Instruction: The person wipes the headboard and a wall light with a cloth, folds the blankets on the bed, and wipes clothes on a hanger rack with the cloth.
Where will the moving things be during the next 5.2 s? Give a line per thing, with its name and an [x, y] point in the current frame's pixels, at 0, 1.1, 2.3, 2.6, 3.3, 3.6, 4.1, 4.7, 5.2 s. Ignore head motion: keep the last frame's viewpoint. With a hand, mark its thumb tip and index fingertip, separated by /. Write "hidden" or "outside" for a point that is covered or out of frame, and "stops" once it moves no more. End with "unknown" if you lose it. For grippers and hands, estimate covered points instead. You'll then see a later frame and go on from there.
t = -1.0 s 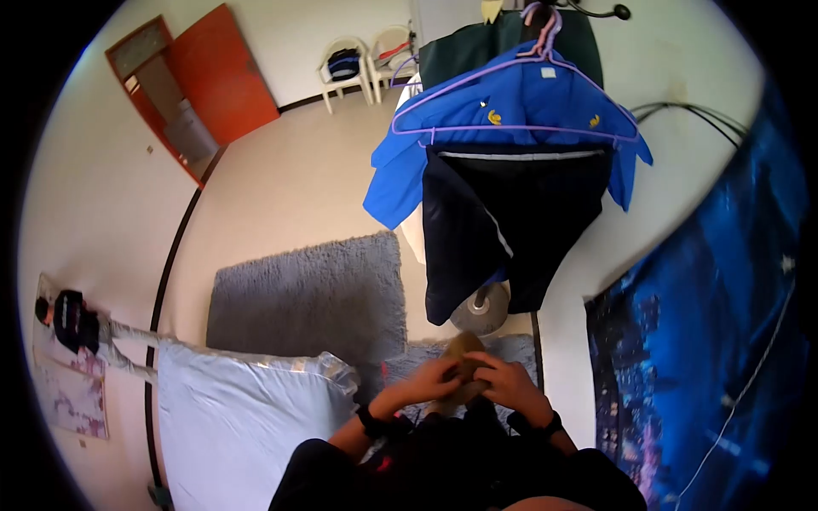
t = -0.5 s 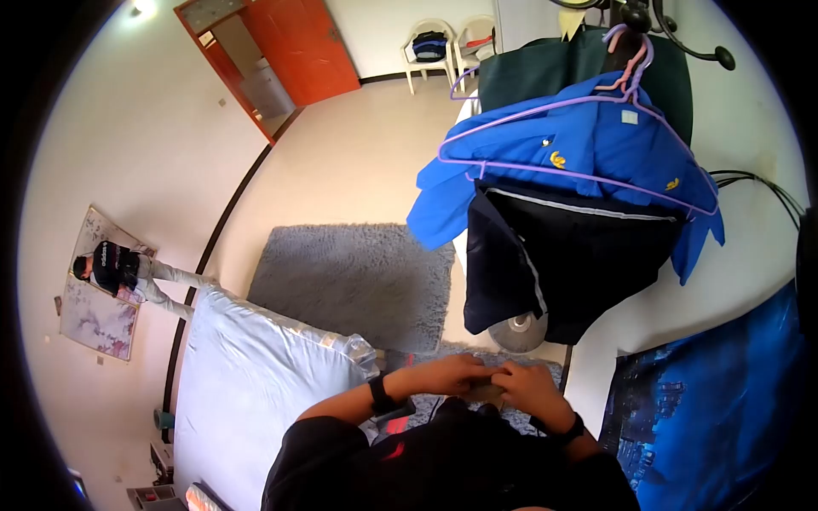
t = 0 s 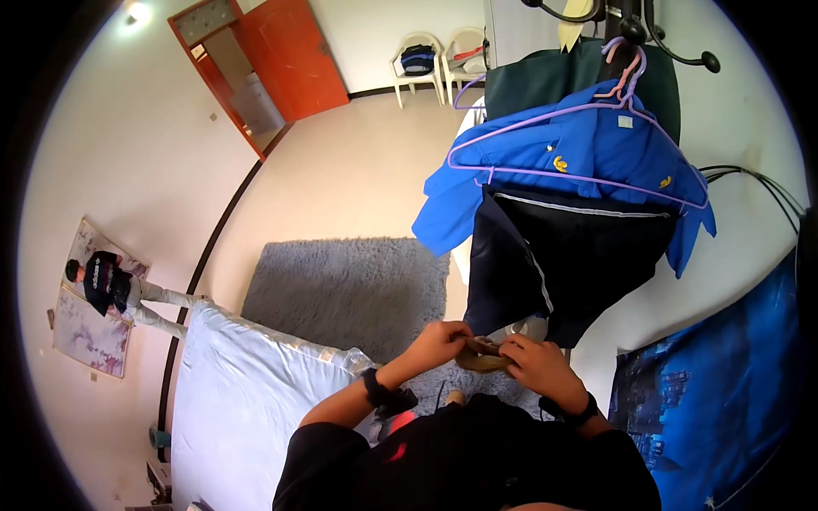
brown cloth: [482, 356] [480, 340] [519, 246] [534, 267] [535, 271] [546, 298] [556, 304] [571, 335] [559, 326]
purple hanger with black shorts: [573, 227] [573, 227] [595, 228] [597, 231] [607, 231] [612, 238] [618, 232] [575, 233] [576, 231]
left hand: [459, 342]/[470, 336] [445, 307]/[462, 298] [503, 228]/[497, 219] [484, 223]/[491, 226] [507, 279]/[509, 254] [521, 302]/[520, 278] [524, 307]/[527, 288] [507, 262]/[496, 253] [504, 246]/[488, 238]
right hand: [507, 364]/[505, 353] [512, 324]/[516, 312] [501, 242]/[519, 226] [527, 281]/[536, 265] [511, 285]/[520, 269] [519, 294]/[528, 278] [528, 295]/[546, 276] [544, 323]/[571, 310] [528, 329]/[556, 311]

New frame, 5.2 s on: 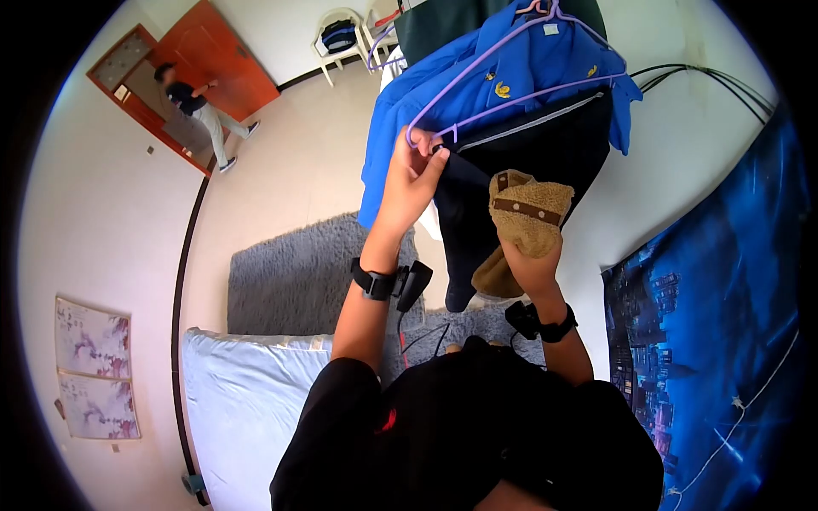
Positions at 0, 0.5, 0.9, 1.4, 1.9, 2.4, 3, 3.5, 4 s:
brown cloth: [527, 222] [461, 140] [525, 148] [603, 146] [464, 130] [518, 140] [613, 137] [605, 138] [559, 114]
purple hanger with black shorts: [524, 143] [539, 133] [508, 179] [507, 186] [553, 168] [557, 175] [506, 171] [496, 175] [505, 180]
left hand: [446, 152]/[427, 146] [440, 152]/[446, 153] [428, 136]/[432, 178] [365, 119]/[375, 160] [402, 140]/[421, 180] [425, 144]/[446, 177] [364, 103]/[387, 129] [393, 125]/[415, 130] [422, 133]/[420, 129]
right hand: [496, 234]/[520, 207] [448, 150]/[461, 123] [510, 133]/[521, 113] [603, 117]/[613, 109] [455, 146]/[469, 130] [509, 157]/[521, 129] [614, 134]/[629, 123] [589, 133]/[602, 126] [539, 119]/[556, 111]

